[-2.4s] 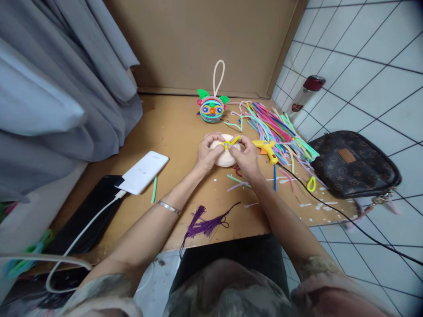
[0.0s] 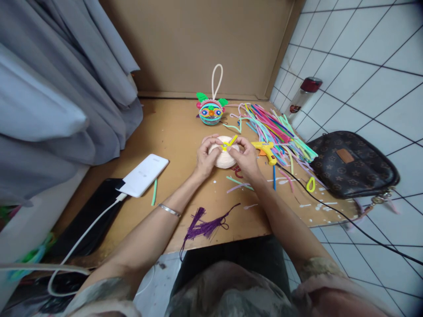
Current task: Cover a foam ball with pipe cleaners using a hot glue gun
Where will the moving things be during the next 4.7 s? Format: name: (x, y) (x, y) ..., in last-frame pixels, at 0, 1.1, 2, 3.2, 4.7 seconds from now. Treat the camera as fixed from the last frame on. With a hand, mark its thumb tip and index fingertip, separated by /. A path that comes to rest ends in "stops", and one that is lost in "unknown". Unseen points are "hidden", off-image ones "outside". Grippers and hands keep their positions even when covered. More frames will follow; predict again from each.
short yellow pipe cleaner: (229, 144) (228, 140) (221, 137) (222, 138) (228, 142)
yellow hot glue gun: (266, 150) (261, 147) (254, 128) (251, 129) (258, 147)
left hand: (220, 149)/(220, 147) (232, 159)/(221, 143) (222, 156)/(215, 139) (221, 158)/(216, 139) (225, 163)/(222, 143)
right hand: (225, 146)/(229, 145) (257, 151)/(267, 152) (252, 140)/(257, 132) (249, 139)/(252, 131) (256, 151)/(261, 150)

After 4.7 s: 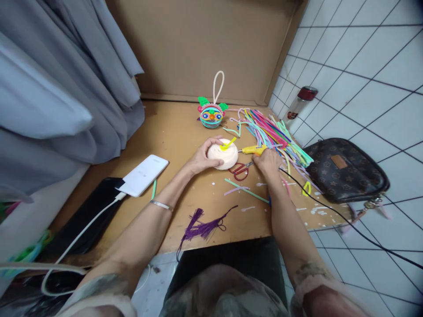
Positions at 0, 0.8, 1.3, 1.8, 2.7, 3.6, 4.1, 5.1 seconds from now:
yellow hot glue gun: (256, 151) (263, 157) stops
left hand: (224, 165)/(221, 146) (224, 167)/(226, 149) (223, 163)/(225, 149) (226, 162)/(224, 150) (223, 157)/(223, 144) (222, 154)/(223, 144) stops
right hand: (254, 154)/(259, 154) (231, 144)/(232, 150) (231, 146)/(232, 152) (229, 147)/(229, 153) (228, 148)/(232, 152) (226, 149)/(229, 154) (225, 149)/(229, 154) (229, 147)/(230, 151)

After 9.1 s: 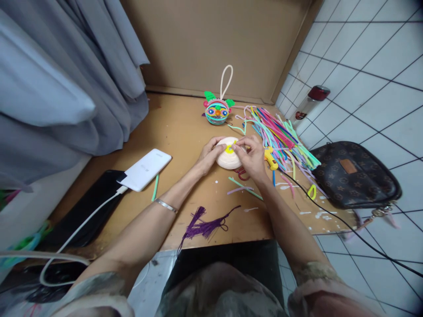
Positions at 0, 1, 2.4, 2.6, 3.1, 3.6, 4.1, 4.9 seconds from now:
left hand: (226, 147)/(227, 140) (228, 147)/(227, 139) (223, 145)/(225, 142) (225, 151)/(229, 151) (227, 152)/(231, 149) (232, 150)/(229, 145) (229, 150)/(223, 141) (228, 150)/(222, 140)
right hand: (231, 145)/(233, 148) (231, 144)/(233, 147) (234, 144)/(235, 147) (235, 144)/(235, 148) (234, 143)/(235, 148) (235, 143)/(236, 146) (235, 144)/(235, 146) (259, 127)/(242, 141)

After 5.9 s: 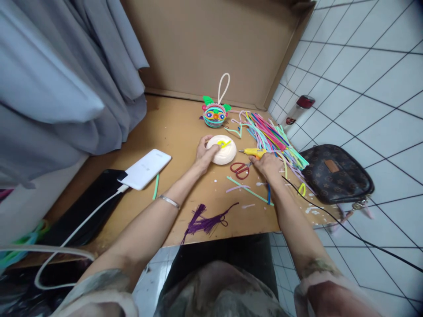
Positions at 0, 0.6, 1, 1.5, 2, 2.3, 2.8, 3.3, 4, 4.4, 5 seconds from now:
yellow hot glue gun: (255, 153) (260, 132) (260, 139) (256, 141) stops
left hand: (219, 147)/(213, 138) (220, 150)/(216, 137) (223, 153)/(218, 138) stops
right hand: (251, 157)/(263, 158) (257, 140)/(262, 139) (257, 148)/(265, 144) (254, 150)/(263, 147) (255, 150)/(263, 147) (255, 150)/(262, 147) (257, 151)/(262, 148) stops

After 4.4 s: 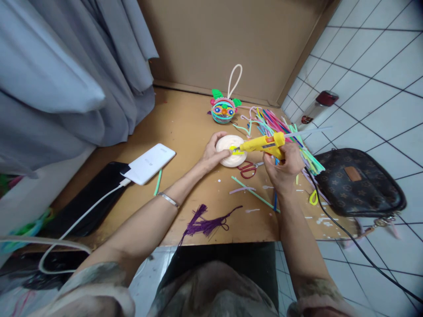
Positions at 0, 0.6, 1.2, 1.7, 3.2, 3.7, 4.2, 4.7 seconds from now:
yellow hot glue gun: (266, 144) (266, 144) (266, 144) (266, 144) (267, 144) (273, 146) (265, 155) (278, 163)
right hand: (268, 153)/(272, 149) (269, 153)/(273, 150) (267, 153)/(272, 150) (267, 153)/(272, 150) (268, 153)/(274, 150) (269, 150)/(276, 155) (261, 153)/(267, 152) (242, 151)/(240, 155)

